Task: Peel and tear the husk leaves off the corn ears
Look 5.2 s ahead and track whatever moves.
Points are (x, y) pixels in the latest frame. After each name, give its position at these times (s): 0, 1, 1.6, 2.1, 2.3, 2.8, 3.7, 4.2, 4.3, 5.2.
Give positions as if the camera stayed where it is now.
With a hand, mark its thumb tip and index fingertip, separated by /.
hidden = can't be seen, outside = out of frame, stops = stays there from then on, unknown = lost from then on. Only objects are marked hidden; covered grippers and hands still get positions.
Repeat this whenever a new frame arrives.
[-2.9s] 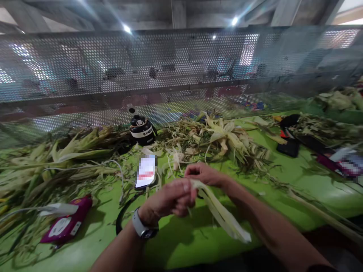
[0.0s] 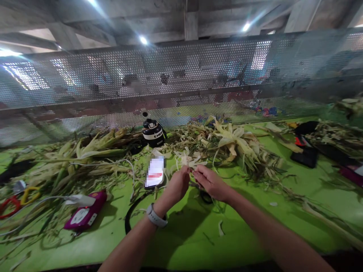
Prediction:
pale corn husk bundle: (192, 172) (192, 173) (198, 172) (201, 175) (202, 185) (201, 181) (199, 186) (206, 192) (205, 193) (201, 186)
left hand: (193, 176)/(189, 179) (194, 169)/(196, 170) (198, 171)/(198, 163) (203, 182)/(201, 181) (204, 183)/(202, 185) (200, 175)/(198, 176) (201, 181)/(199, 172) (206, 190)/(206, 191) (207, 191)/(206, 192) (202, 181)/(198, 181)
right hand: (192, 174)/(198, 182) (193, 180)/(193, 182) (202, 166)/(204, 166) (204, 166)/(205, 166) (203, 165)/(202, 165) (202, 163)/(199, 164) (202, 161)/(200, 162) (197, 169)/(196, 171) (196, 171)/(195, 172) (207, 187)/(203, 186)

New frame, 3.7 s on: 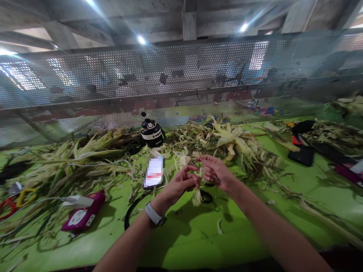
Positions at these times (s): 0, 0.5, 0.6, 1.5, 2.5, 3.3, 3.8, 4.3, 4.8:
pale corn husk bundle: (198, 185) (205, 191) (203, 192) (200, 185) (200, 185) (199, 186) (197, 184) (199, 183) (202, 180)
left hand: (200, 180)/(198, 171) (205, 190)/(205, 190) (206, 191)/(204, 191) (201, 180)/(197, 181) (199, 184)/(198, 182) (197, 183)/(196, 178) (197, 182)/(197, 179) (195, 178)/(201, 174) (194, 178)/(200, 177)
right hand: (200, 161)/(198, 162) (196, 169)/(195, 170) (195, 170)/(193, 172) (206, 186)/(202, 185) (209, 194)/(208, 195) (204, 186)/(194, 177) (205, 185)/(196, 177) (201, 178)/(197, 179) (203, 171)/(202, 173)

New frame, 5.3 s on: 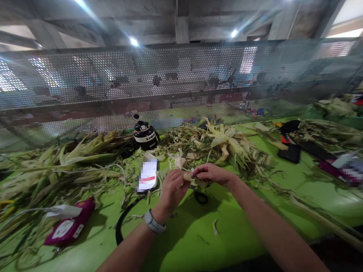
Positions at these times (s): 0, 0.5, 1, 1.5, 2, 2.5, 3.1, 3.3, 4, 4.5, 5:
left hand: (190, 177)/(194, 177) (190, 178)/(194, 177) (190, 178)/(194, 177) (189, 176)/(189, 174) (192, 176)/(188, 175) (188, 173)/(187, 171) (190, 175)/(189, 170) (190, 182)/(190, 172) (190, 175)/(189, 173) (195, 180)/(192, 180) (193, 180)/(188, 186)
right hand: (196, 179)/(192, 179) (197, 179)/(191, 177) (197, 173)/(197, 174) (206, 176)/(204, 176) (197, 166)/(196, 169) (193, 170)/(196, 172) (192, 172)/(195, 174) (194, 169)/(197, 171) (193, 170)/(195, 173) (192, 168)/(195, 171) (193, 171)/(194, 173)

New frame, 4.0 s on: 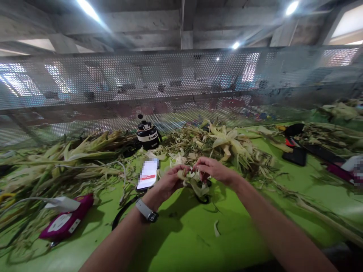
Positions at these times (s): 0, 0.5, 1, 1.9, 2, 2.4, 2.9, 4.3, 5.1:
pale corn husk bundle: (193, 181) (195, 183) (197, 184) (197, 184) (196, 182) (195, 181) (193, 178) (189, 171) (199, 188)
left hand: (190, 172)/(189, 171) (195, 177)/(193, 178) (194, 178)/(188, 184) (193, 175)/(194, 176) (189, 173)/(193, 171) (188, 172)/(191, 169) (188, 169)/(192, 162) (179, 163)/(176, 164) (201, 184)/(199, 190)
right hand: (194, 168)/(196, 170) (193, 166)/(196, 169) (194, 168)/(194, 171) (193, 165)/(201, 168) (193, 165)/(200, 168) (194, 164)/(199, 167) (194, 159)/(196, 164) (205, 149)/(209, 155) (205, 153)/(207, 158)

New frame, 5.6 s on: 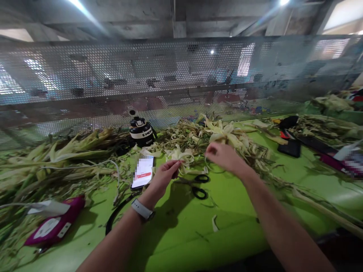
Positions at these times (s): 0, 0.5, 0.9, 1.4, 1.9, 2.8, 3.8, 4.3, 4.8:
pale corn husk bundle: (183, 159) (184, 163) (182, 160) (181, 157) (181, 156) (180, 156) (178, 152) stops
black-handled scissors: (194, 185) (196, 185) (202, 184) (206, 167) (200, 168) (198, 168) (199, 166) (198, 167) (196, 168)
left hand: (184, 162)/(184, 166) (188, 164)/(189, 167) (185, 162)/(184, 164) (184, 162)/(180, 158) (180, 162)/(175, 152) (182, 161)/(175, 153) (176, 157)/(169, 150) (175, 158)/(168, 150) (174, 157)/(166, 149)
right hand: (206, 155)/(206, 157) (202, 188)/(200, 181) (212, 187)/(209, 184) (205, 171)/(205, 168) (198, 174)/(206, 176) (192, 174)/(202, 173) (194, 172)/(204, 171) (193, 174)/(202, 172) (191, 175)/(201, 172)

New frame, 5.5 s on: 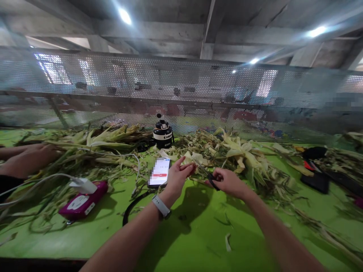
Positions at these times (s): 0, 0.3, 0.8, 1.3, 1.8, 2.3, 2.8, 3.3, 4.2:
pale corn husk bundle: (195, 160) (196, 161) (196, 161) (199, 163) (208, 186) (203, 171) (198, 176) (203, 185) (206, 184)
black-handled scissors: (210, 178) (208, 176) (214, 171) (214, 198) stops
left hand: (194, 165)/(185, 155) (194, 166)/(187, 157) (196, 167)/(191, 159) (198, 165)/(198, 164) (202, 173)/(202, 171) (199, 166)/(200, 168) (203, 170)/(202, 174) (196, 168)/(200, 169) (201, 169)/(199, 171)
right hand: (206, 183)/(215, 182) (207, 181)/(214, 180) (211, 175)/(219, 176) (221, 202)/(222, 194) (218, 184)/(219, 187) (213, 172)/(210, 171) (208, 175)/(204, 174) (207, 175)/(206, 175) (207, 176)/(207, 179)

